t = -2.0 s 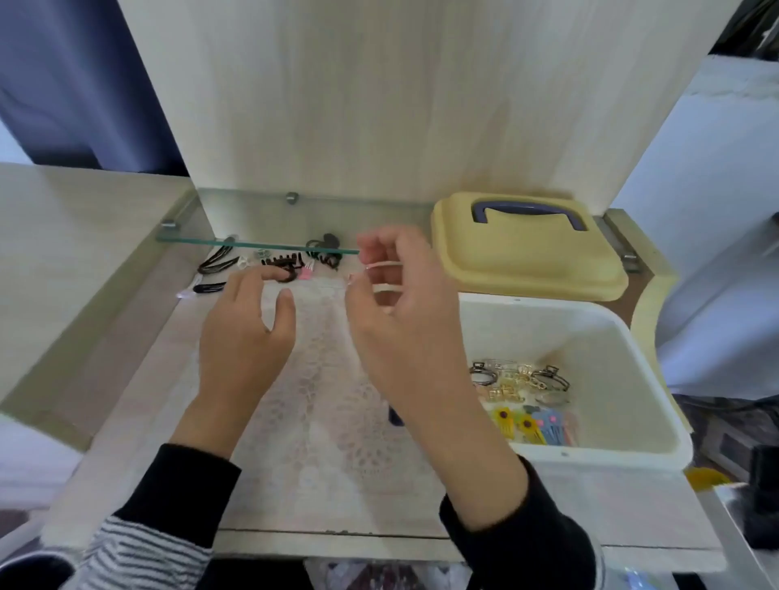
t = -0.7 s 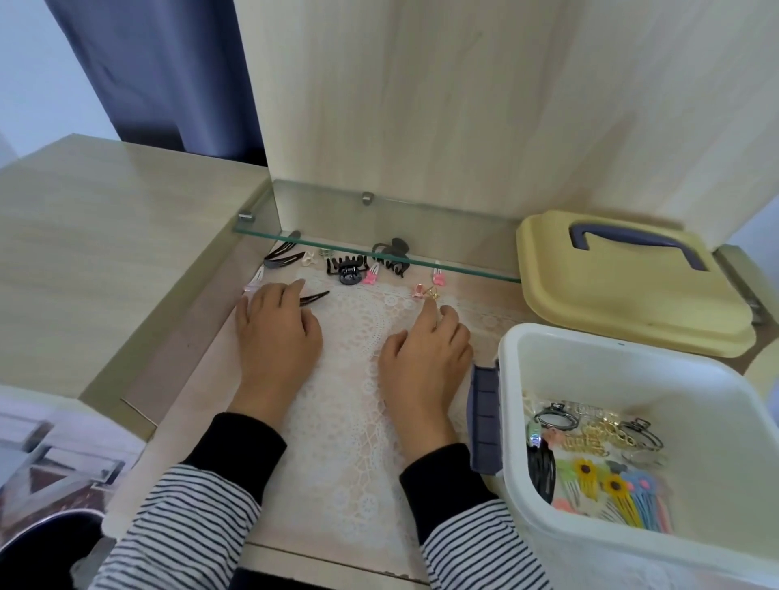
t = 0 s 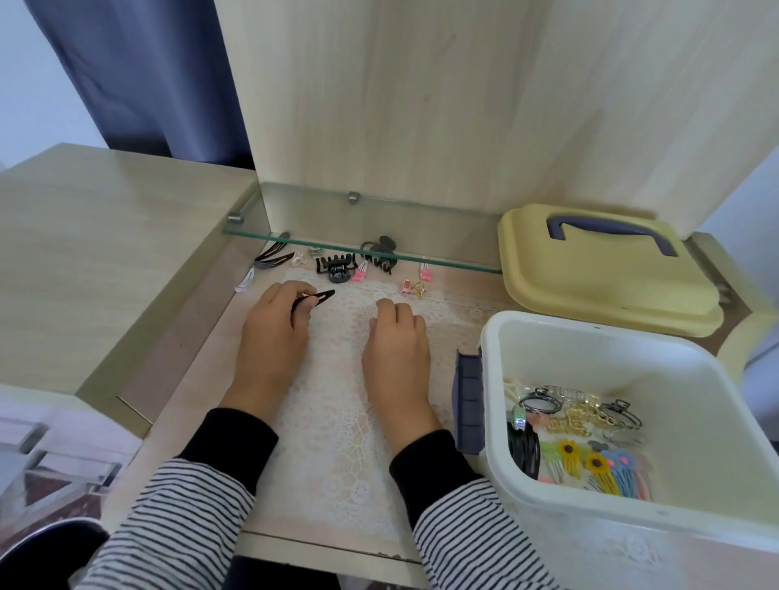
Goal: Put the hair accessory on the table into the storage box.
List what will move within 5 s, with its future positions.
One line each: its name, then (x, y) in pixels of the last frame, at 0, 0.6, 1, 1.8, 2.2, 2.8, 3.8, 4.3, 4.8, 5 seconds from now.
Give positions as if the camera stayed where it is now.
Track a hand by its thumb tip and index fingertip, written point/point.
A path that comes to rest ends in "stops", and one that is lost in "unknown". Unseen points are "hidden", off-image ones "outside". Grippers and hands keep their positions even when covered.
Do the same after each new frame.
black snap hair clip: (316, 297) (369, 255) (594, 348) (576, 428) (583, 460) hidden hidden hidden hidden hidden
small gold claw clip: hidden (434, 271) (612, 354) hidden hidden hidden hidden hidden hidden hidden
left hand: (308, 297)/(312, 292) (362, 254)/(362, 243) (562, 314)/(581, 305) (530, 374)/(540, 390) (534, 395)/(528, 405) (582, 364)/(594, 359) (311, 311)/(302, 281) (287, 298)/(257, 266) (266, 309)/(257, 275) (262, 315)/(264, 280)
right hand: (380, 343)/(379, 317) (412, 276)/(397, 251) (592, 363)/(574, 342) (568, 380)/(547, 372) (573, 383)/(549, 376) (575, 378)/(549, 370) (360, 318)/(359, 304) (382, 311)/(422, 274) (390, 315)/(417, 281) (396, 317)/(409, 294)

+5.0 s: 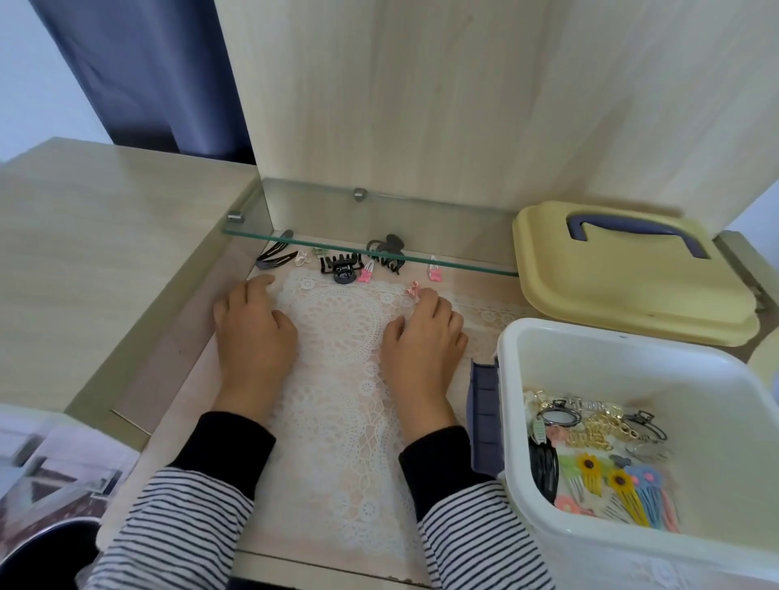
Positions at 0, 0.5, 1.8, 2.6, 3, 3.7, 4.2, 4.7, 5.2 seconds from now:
pale pink snap hair clip: hidden hidden (461, 284) (544, 411) (546, 430) (578, 468) (571, 467) stops
small gold claw clip: hidden (404, 317) (551, 238) (558, 407) hidden hidden hidden hidden hidden
left hand: (265, 319)/(266, 282) (266, 313)/(281, 278) (439, 261)/(455, 259) (554, 375)/(591, 387) (560, 397)/(589, 401) (600, 433)/(620, 432) (572, 388)/(597, 392) (594, 385)/(597, 378) (576, 306)/(587, 289)
right hand: (405, 320)/(419, 296) (400, 315)/(411, 296) (553, 250)/(543, 231) (565, 407)/(556, 387) (598, 381)/(583, 378) (623, 383)/(612, 390) (630, 380)/(604, 374) (633, 379)/(611, 381) (643, 315)/(627, 326)

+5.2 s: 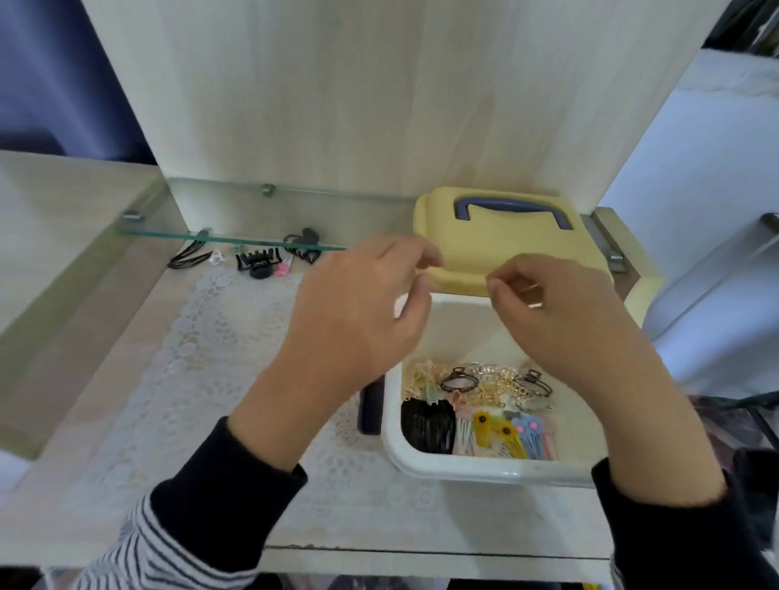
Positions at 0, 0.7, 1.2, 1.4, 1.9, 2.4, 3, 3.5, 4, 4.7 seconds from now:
large black claw clip: (258, 262) (258, 262) (261, 264) (262, 264) (260, 279) (245, 283) (227, 249) (416, 308) (462, 318) (519, 380)
small peach claw clip: (327, 280) (327, 280) (327, 280) (324, 280) (323, 299) (309, 295) (289, 247) (464, 333) (446, 363) (446, 363)
left hand: (427, 271)/(441, 257) (244, 333)/(227, 301) (255, 294)/(234, 253) (254, 291)/(240, 254) (266, 290)/(248, 283) (255, 294)/(242, 264) (239, 259)/(243, 239) (424, 254)/(435, 285) (483, 300)/(467, 299) (541, 377)/(531, 368)
right hand: (492, 277)/(484, 289) (266, 330)/(283, 290) (302, 304)/(334, 260) (311, 299)/(330, 268) (316, 300)/(317, 291) (305, 290)/(302, 284) (289, 256)/(283, 242) (461, 334)/(461, 329) (481, 344)/(478, 353) (569, 320)/(539, 310)

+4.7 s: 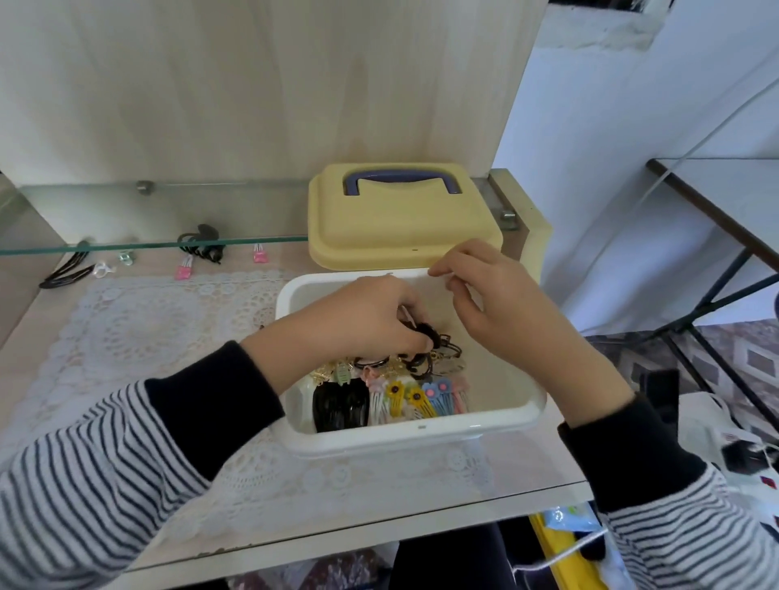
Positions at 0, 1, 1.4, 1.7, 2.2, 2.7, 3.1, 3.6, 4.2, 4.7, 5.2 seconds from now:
large black claw clip: (425, 347) (454, 346) stops
pink bear snap clip: (185, 269) (185, 269) (185, 269) (185, 269) (185, 269) (185, 269) (189, 270) (180, 288) (173, 292) (148, 307) (64, 275)
pink bear snap clip: (259, 254) (259, 254) (259, 254) (259, 254) (259, 254) (259, 254) (259, 254) (247, 264) (233, 269) (226, 271) (276, 295)
left hand: (437, 340)/(430, 332) (407, 311)/(420, 283) (318, 302)/(329, 272) (233, 304)/(232, 268) (141, 369)/(126, 326) (158, 321)/(144, 292) (170, 296)/(181, 268) (177, 290)/(166, 272) (171, 289)/(171, 286) (144, 303)/(143, 294) (64, 274)/(65, 260)
right hand: (457, 281)/(431, 276) (460, 278)/(438, 269) (400, 269)/(393, 256) (290, 288)/(315, 274) (116, 359)/(128, 329) (206, 316)/(228, 273) (225, 283)/(247, 254) (233, 278)/(252, 270) (227, 282)/(233, 276) (222, 283)/(226, 264) (134, 348)/(117, 325)

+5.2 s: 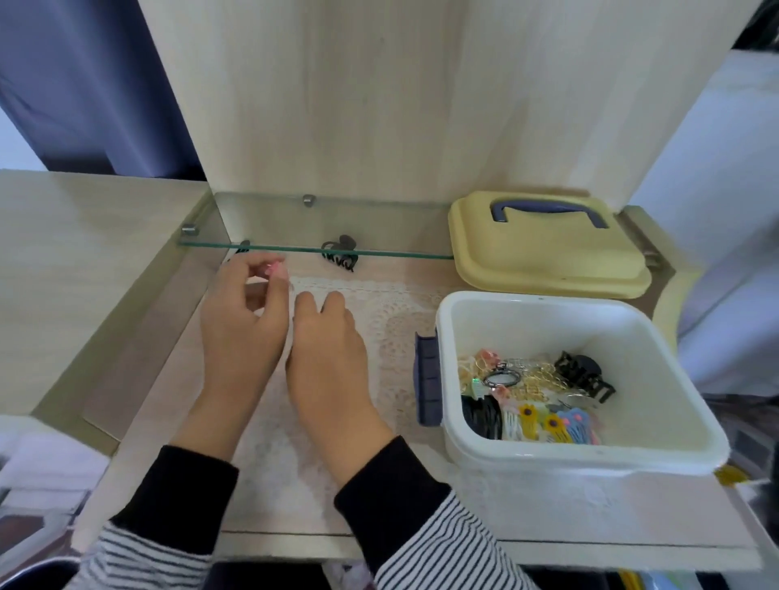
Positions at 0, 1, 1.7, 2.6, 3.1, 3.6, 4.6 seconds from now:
pink bear snap clip: (274, 269) (528, 375) (534, 437) (530, 428) stops
pink bear snap clip: (411, 306) (559, 390) (561, 435) (552, 436) stops
left hand: (280, 268)/(282, 257) (543, 363)/(538, 355) (537, 409)/(541, 409) (460, 303)/(465, 288) (302, 339)/(290, 315) (284, 339)/(262, 305) (257, 280)/(259, 265)
right hand: (313, 337)/(301, 315) (558, 376)/(553, 373) (558, 414)/(540, 414) (522, 291)/(506, 273) (323, 336)/(316, 304) (314, 341)/(326, 311) (278, 262)/(272, 244)

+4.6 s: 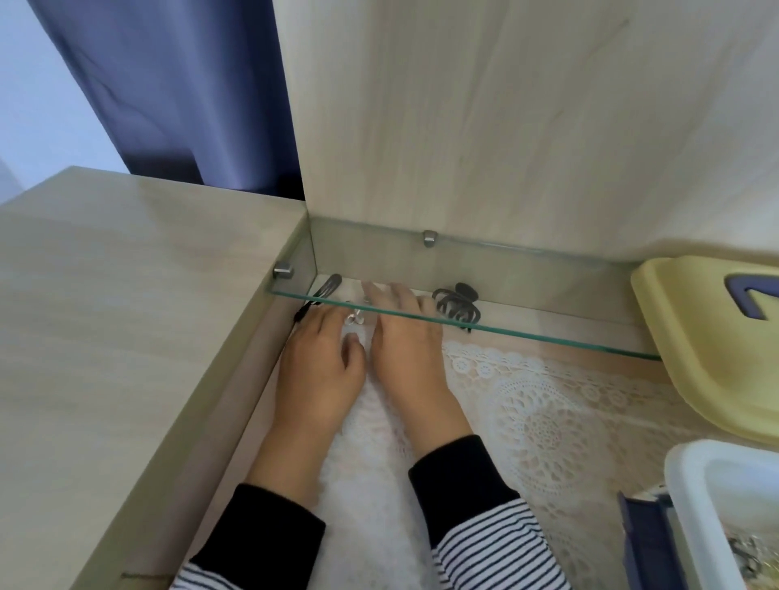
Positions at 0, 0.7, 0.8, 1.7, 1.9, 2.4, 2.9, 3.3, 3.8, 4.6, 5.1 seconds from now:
small white claw clip: (355, 317) (349, 324) (348, 321) (371, 374) (462, 358) outside (717, 541) hidden hidden hidden hidden
small green claw clip: hidden (382, 317) (382, 318) (462, 381) (579, 416) outside outside hidden hidden hidden hidden
left hand: (351, 336)/(352, 312) (353, 330)/(353, 319) (350, 328)/(351, 315) (393, 378)/(387, 363) (508, 363)/(480, 345) outside (755, 532)/(741, 507) (701, 508)/(698, 487) outside (401, 445)/(377, 386) (349, 376)/(313, 335)
right hand: (381, 317)/(368, 285) (385, 321)/(376, 307) (384, 322)/(376, 314) (446, 362)/(432, 376) (672, 342)/(612, 356) outside outside outside outside (525, 505)/(510, 419) (415, 388)/(408, 339)

